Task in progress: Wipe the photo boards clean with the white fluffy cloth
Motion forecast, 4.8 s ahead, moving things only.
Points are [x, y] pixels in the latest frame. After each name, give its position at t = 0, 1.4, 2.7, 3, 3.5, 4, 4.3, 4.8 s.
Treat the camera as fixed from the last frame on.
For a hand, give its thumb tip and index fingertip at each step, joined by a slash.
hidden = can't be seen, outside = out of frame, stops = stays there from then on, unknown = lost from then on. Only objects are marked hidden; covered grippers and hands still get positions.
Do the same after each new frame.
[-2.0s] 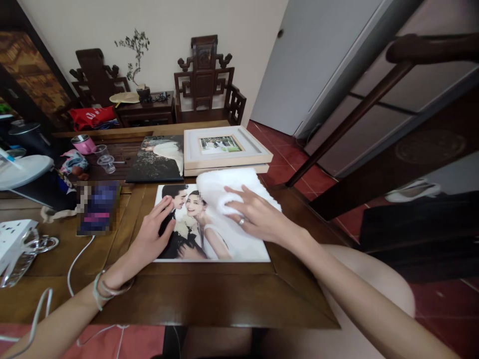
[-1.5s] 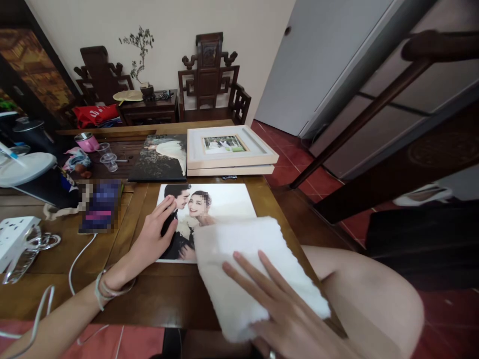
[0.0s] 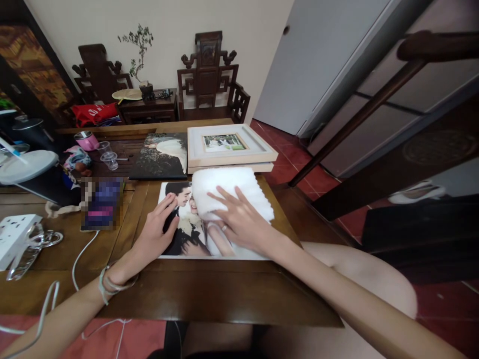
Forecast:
white fluffy cloth: [231, 197] [236, 220] [187, 186] [208, 186] [249, 242] [240, 189] [253, 230] [242, 192]
right hand: [218, 221]/[208, 217] [228, 250]/[214, 250] [174, 196]/[171, 205] [201, 193]/[200, 206] [249, 275]/[241, 287] [232, 198]/[229, 205] [253, 262]/[244, 272] [236, 208]/[227, 208]

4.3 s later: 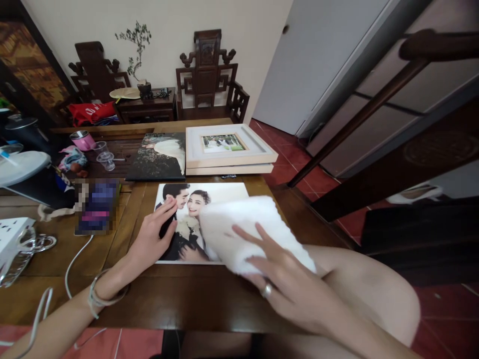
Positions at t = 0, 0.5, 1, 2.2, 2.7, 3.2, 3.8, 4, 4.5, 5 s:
white fluffy cloth: [252, 235] [241, 195] [251, 263] [239, 196] [250, 250] [241, 191] [242, 236] [237, 199] [242, 256] [225, 194]
right hand: [253, 269]/[243, 279] [235, 212]/[225, 211] [254, 305]/[252, 321] [236, 220]/[219, 217] [257, 299]/[249, 308] [242, 209]/[226, 205] [246, 283]/[227, 283] [230, 228]/[215, 223] [229, 306]/[228, 311] [211, 219]/[201, 214]

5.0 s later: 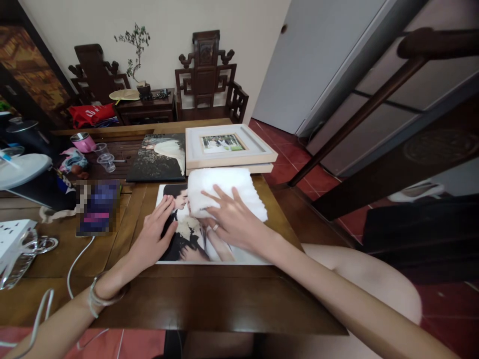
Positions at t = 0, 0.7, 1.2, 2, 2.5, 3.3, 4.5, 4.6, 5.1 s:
white fluffy cloth: [225, 194] [221, 197] [233, 249] [216, 254] [198, 190] [236, 243] [234, 204] [234, 199] [229, 236]
left hand: [176, 222]/[178, 201] [175, 221]/[177, 202] [174, 221]/[178, 202] [168, 216]/[173, 197] [177, 221]/[184, 208] [175, 222]/[180, 203] stops
right hand: [211, 219]/[201, 214] [205, 219]/[196, 214] [230, 296]/[221, 303] [216, 303]/[204, 304] [183, 206]/[175, 202] [232, 287]/[224, 296] [226, 232]/[217, 235] [225, 223]/[217, 225] [227, 280]/[219, 286]

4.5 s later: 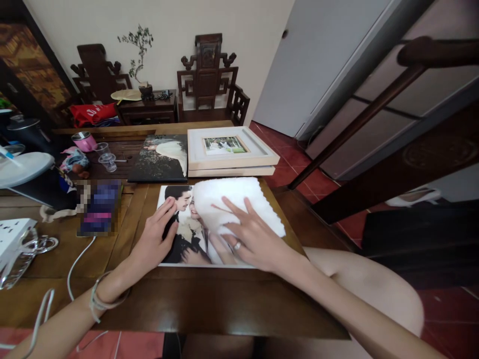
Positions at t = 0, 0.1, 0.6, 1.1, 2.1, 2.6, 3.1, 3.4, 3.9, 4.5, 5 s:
white fluffy cloth: [237, 206] [237, 201] [232, 238] [239, 230] [243, 259] [241, 196] [243, 245] [242, 197] [249, 259] [238, 196] [234, 231]
right hand: [229, 234]/[219, 236] [227, 225]/[220, 226] [230, 282]/[222, 288] [231, 269]/[223, 273] [242, 306]/[235, 315] [231, 210]/[224, 209] [245, 301]/[235, 312] [232, 214]/[224, 216] [248, 302]/[241, 314] [227, 213]/[221, 213] [229, 269]/[215, 272]

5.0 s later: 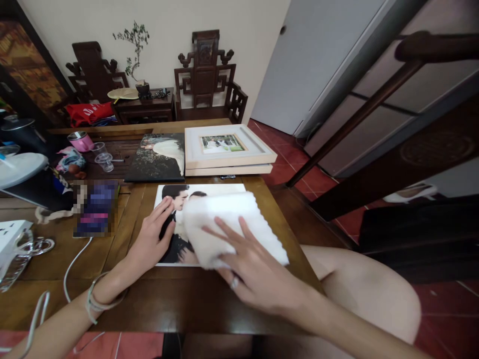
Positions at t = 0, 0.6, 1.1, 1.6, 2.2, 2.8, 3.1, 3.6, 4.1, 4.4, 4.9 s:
white fluffy cloth: [231, 230] [222, 257] [228, 197] [238, 220] [207, 252] [187, 190] [219, 192] [243, 242] [239, 200] [247, 258] [240, 195]
left hand: [174, 223]/[178, 204] [173, 224]/[179, 203] [174, 223]/[179, 203] [174, 223]/[179, 204] [161, 215]/[170, 195] [175, 223]/[181, 212] [174, 222]/[182, 207] [175, 223]/[181, 207] [175, 224]/[181, 207] [175, 222]/[179, 204] [175, 223]/[178, 208]
right hand: [226, 269]/[212, 272] [211, 301]/[213, 309] [211, 222]/[203, 218] [228, 254]/[220, 257] [201, 301]/[195, 299] [173, 200]/[166, 207] [209, 201]/[200, 205] [239, 280]/[232, 293] [228, 217]/[224, 221] [250, 301]/[245, 317] [229, 210]/[224, 214]

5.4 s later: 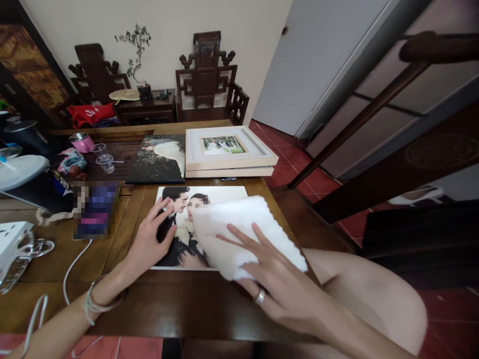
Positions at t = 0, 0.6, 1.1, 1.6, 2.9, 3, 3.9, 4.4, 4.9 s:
white fluffy cloth: [245, 235] [244, 222] [237, 202] [241, 253] [238, 200] [239, 210] [201, 243] [220, 231] outside
white wedding portrait photo board: [207, 227] [207, 227] [207, 227] [207, 227] [207, 227] [207, 227] [207, 227] [199, 229] [331, 190]
left hand: [176, 225]/[178, 207] [177, 225]/[179, 206] [174, 225]/[178, 205] [175, 224]/[178, 205] [173, 225]/[178, 205] [173, 225]/[178, 205] [153, 209]/[158, 193] [117, 200]/[123, 174] [188, 214]/[184, 199]
right hand: [243, 277]/[241, 289] [239, 257]/[236, 265] [227, 223]/[218, 222] [234, 298]/[232, 307] [222, 221]/[217, 222] [223, 238]/[221, 240] [192, 289]/[194, 289] [201, 280]/[203, 282] [317, 232]/[346, 219]

